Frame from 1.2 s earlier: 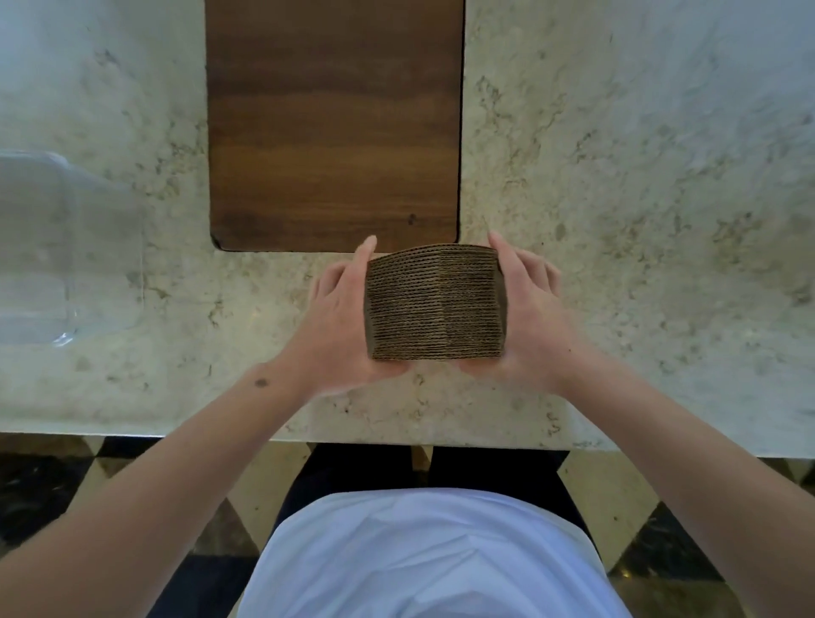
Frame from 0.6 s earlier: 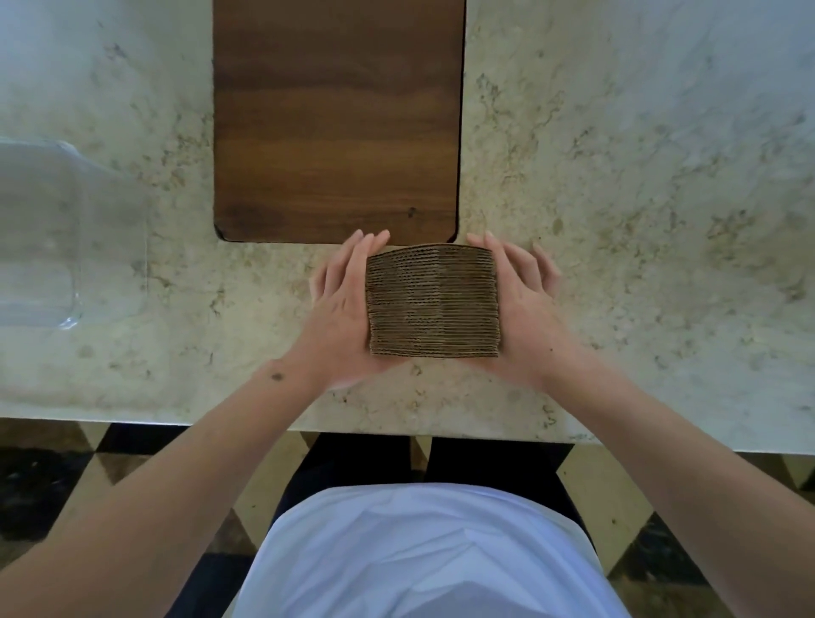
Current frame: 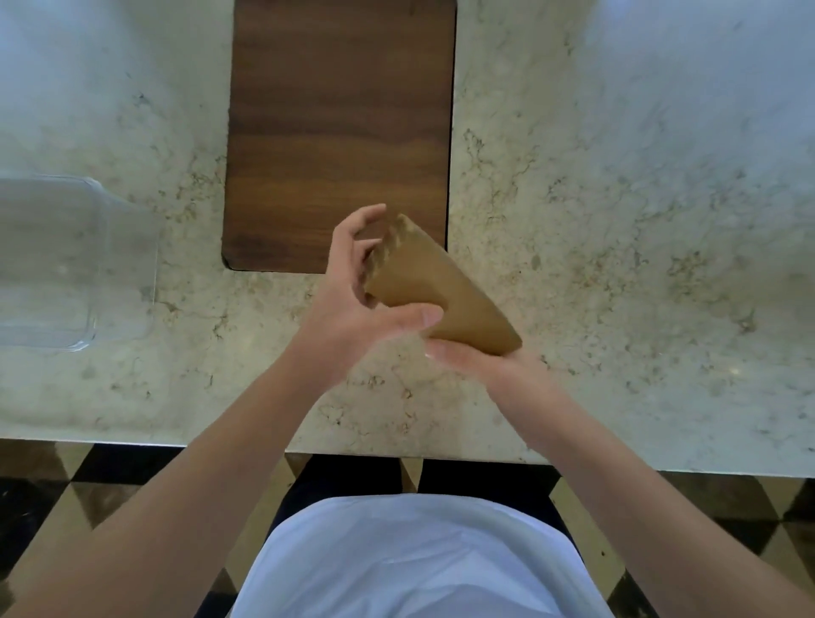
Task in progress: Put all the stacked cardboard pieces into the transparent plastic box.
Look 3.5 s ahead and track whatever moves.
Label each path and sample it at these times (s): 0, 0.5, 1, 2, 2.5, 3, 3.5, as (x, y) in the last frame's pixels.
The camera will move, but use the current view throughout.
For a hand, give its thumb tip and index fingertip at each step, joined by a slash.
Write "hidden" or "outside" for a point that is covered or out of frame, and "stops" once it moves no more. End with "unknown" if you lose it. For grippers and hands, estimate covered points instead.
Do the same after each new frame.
stack of brown cardboard pieces: (437, 288) (451, 274) (414, 335) outside outside outside outside
left hand: (440, 316)/(393, 209) (462, 274)/(411, 200) (420, 327)/(385, 273) outside outside outside outside
right hand: (423, 352)/(424, 303) (419, 336)/(426, 289) (454, 362)/(438, 345) outside outside outside outside

